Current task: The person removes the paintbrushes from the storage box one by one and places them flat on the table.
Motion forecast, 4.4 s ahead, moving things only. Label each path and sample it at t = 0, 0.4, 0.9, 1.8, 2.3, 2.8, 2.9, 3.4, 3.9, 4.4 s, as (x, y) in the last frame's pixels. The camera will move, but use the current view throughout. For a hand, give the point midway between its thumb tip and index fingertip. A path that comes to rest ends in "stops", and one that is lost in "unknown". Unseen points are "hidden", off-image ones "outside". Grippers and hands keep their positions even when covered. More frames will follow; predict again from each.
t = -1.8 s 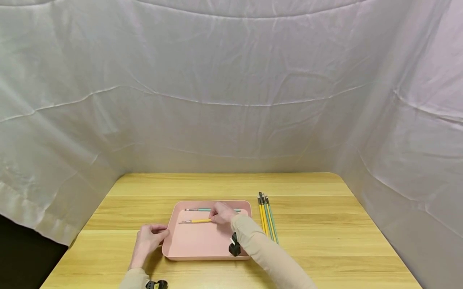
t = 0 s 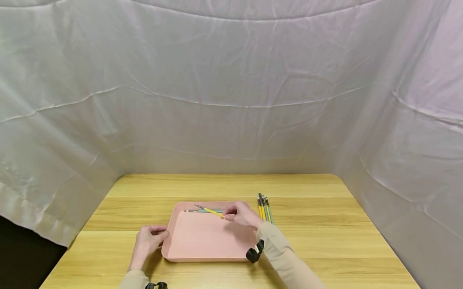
yellow paintbrush: (219, 214) (227, 212) (238, 207) (268, 209) (275, 214) (275, 218) stops
right hand: (225, 218) (231, 216) (241, 213) (269, 213) (275, 217) stops

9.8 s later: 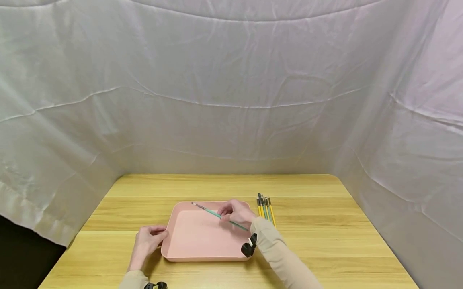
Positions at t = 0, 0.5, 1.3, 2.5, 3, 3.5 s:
teal paintbrush: (219, 216) (223, 214) (235, 208) (271, 208) (280, 217) (279, 221)
right hand: (221, 218) (224, 216) (236, 209) (270, 205) (280, 213) (280, 219)

